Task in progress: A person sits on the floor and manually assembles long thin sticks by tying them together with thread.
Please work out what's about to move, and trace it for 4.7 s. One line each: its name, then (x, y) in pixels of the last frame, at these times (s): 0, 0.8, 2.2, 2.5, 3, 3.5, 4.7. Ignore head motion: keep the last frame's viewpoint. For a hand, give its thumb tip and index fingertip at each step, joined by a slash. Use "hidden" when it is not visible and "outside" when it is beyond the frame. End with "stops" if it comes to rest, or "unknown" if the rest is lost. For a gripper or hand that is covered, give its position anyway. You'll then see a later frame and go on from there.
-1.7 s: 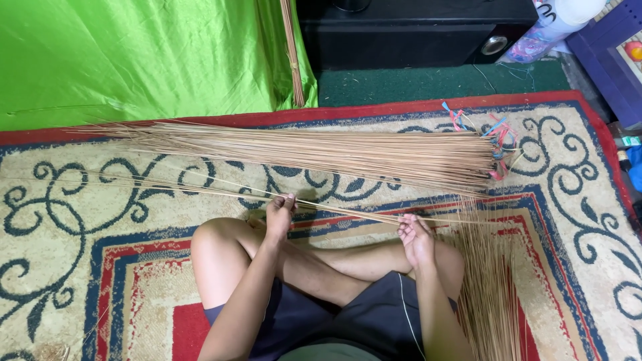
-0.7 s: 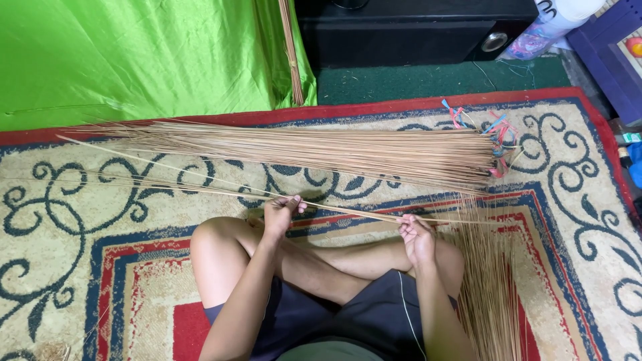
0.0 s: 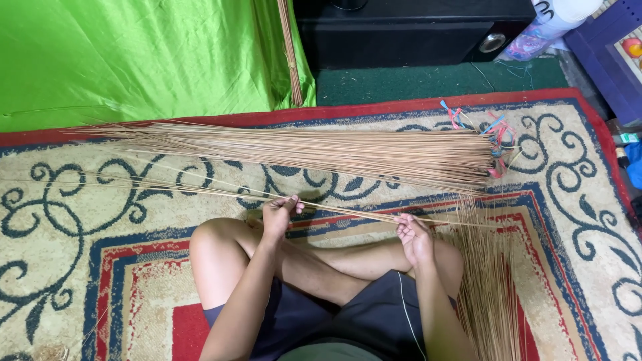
long thin pale stick: (309, 204) (301, 200) (281, 196) (281, 198) (277, 197) (254, 187) (242, 192)

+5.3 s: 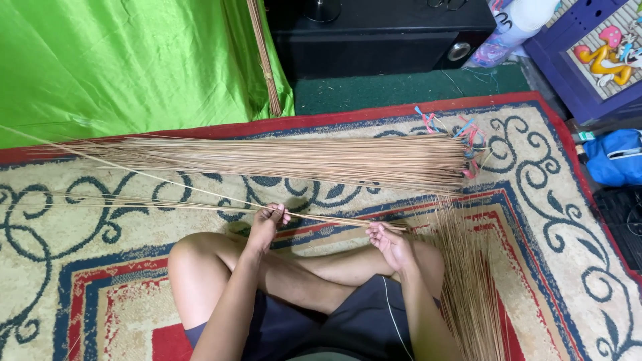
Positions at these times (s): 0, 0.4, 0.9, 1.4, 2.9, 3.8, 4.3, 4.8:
long thin pale stick: (221, 195) (228, 200) (225, 200) (219, 199) (216, 206) (215, 200) (202, 196) (201, 198)
left hand: (282, 204)/(288, 211) (270, 201)/(277, 205) (281, 204)/(283, 205) (280, 206)/(286, 210) (281, 205)/(286, 205) (281, 205)/(286, 206) (274, 203)/(279, 205) (271, 202)/(275, 204)
right hand: (380, 226)/(370, 223) (400, 217)/(392, 213) (391, 218)/(382, 214) (385, 220)/(376, 218) (385, 221)/(379, 215) (385, 222)/(378, 216) (388, 224)/(394, 215) (390, 220)/(389, 214)

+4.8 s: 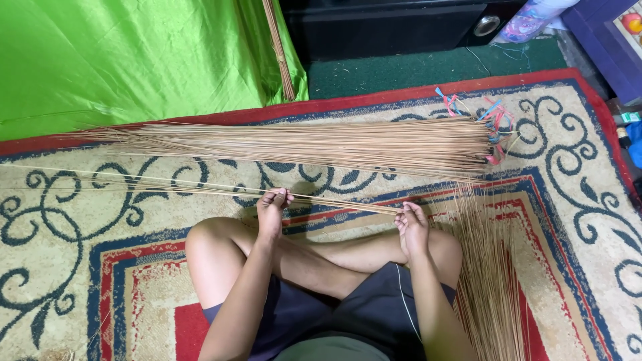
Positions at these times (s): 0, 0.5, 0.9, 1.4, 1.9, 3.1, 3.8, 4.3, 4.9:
long thin pale stick: (216, 185) (214, 180) (213, 186) (218, 187) (217, 191) (252, 185) (263, 190) (274, 191) (283, 199)
left hand: (284, 188)/(288, 191) (299, 194)/(303, 194) (302, 196)/(305, 195) (303, 197)/(307, 195) (301, 198)/(304, 197) (300, 194)/(303, 193) (302, 198)/(306, 195) (298, 193)/(301, 192) (286, 190)/(295, 202)
right hand: (406, 207)/(405, 201) (391, 210)/(388, 207) (395, 210)/(391, 204) (400, 209)/(392, 204) (395, 211)/(388, 207) (399, 208)/(391, 206) (401, 208)/(393, 205) (405, 206)/(398, 205) (399, 207)/(391, 207)

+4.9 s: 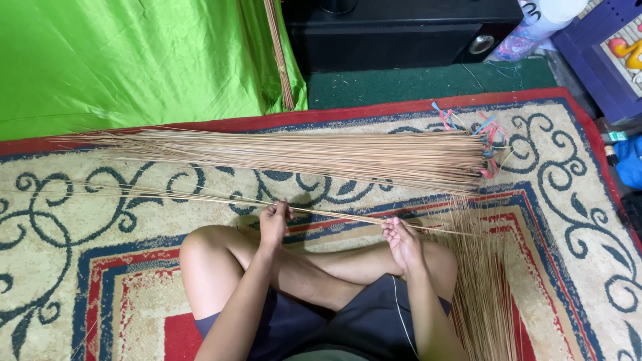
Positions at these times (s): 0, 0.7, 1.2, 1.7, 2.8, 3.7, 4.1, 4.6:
long thin pale stick: (281, 208) (293, 206) (302, 207) (313, 214) (321, 212) (363, 288) (365, 306) (327, 298)
left hand: (284, 199)/(292, 211) (289, 196)/(298, 207) (286, 196)/(295, 207) (309, 205)/(309, 214) (283, 198)/(288, 201) (286, 272)/(292, 274) (293, 291)/(300, 289) (249, 278)/(259, 285)
right hand: (396, 218)/(388, 218) (401, 216)/(393, 217) (398, 218)/(390, 218) (393, 221)/(385, 218) (396, 222)/(389, 218) (429, 297)/(416, 290) (438, 318)/(424, 310) (474, 330)/(452, 322)

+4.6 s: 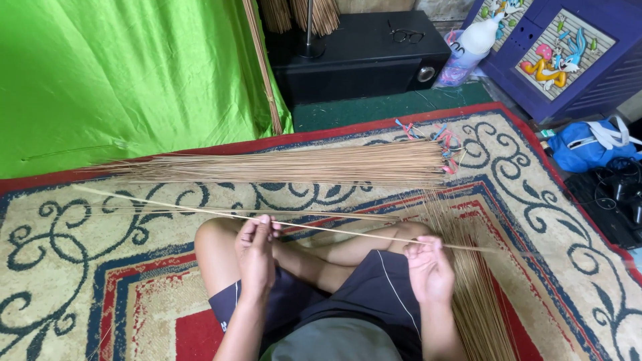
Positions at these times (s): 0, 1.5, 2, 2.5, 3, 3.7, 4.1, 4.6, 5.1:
long thin pale stick: (326, 230) (261, 231) (249, 222) (250, 229) (250, 230) (256, 234) (251, 229) stops
left hand: (266, 218)/(273, 223) (269, 229)/(274, 229) (273, 223)/(278, 224) (287, 229)/(289, 229) (292, 230)/(293, 231) (287, 230)/(291, 235) (290, 232)/(295, 231) (298, 236)/(304, 244) (296, 233)/(299, 239)
right hand: (439, 242)/(422, 239) (452, 253)/(442, 246) (445, 248)/(436, 245) (442, 249)/(433, 247) (440, 248)/(432, 246) (437, 254)/(428, 252) (446, 253)/(433, 248) (447, 256)/(436, 256) (460, 253)/(451, 252)

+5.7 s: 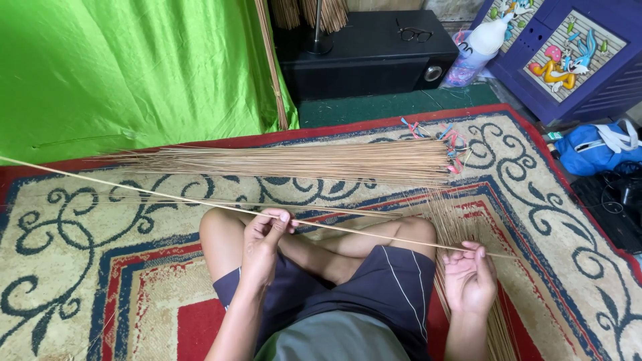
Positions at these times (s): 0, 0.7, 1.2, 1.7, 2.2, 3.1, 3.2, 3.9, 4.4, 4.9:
long thin pale stick: (256, 214) (266, 215) (263, 216) (256, 214) (254, 216) (261, 218) (261, 218) (294, 226) (300, 228) (311, 231)
left hand: (286, 214)/(291, 219) (291, 217)/(296, 218) (300, 221)/(303, 218) (296, 218)/(302, 225) (296, 219)/(303, 226) (287, 216)/(292, 219) (286, 216)/(288, 217) (318, 230)/(321, 230) (304, 224)/(309, 227) (316, 229)/(320, 231)
right hand: (481, 250)/(468, 245) (480, 249)/(472, 242) (465, 251)/(455, 245) (470, 251)/(457, 250) (474, 254)/(461, 248) (469, 254)/(459, 250) (467, 254)/(456, 250) (449, 257)/(442, 249) (453, 253)/(447, 251) (461, 254)/(453, 251)

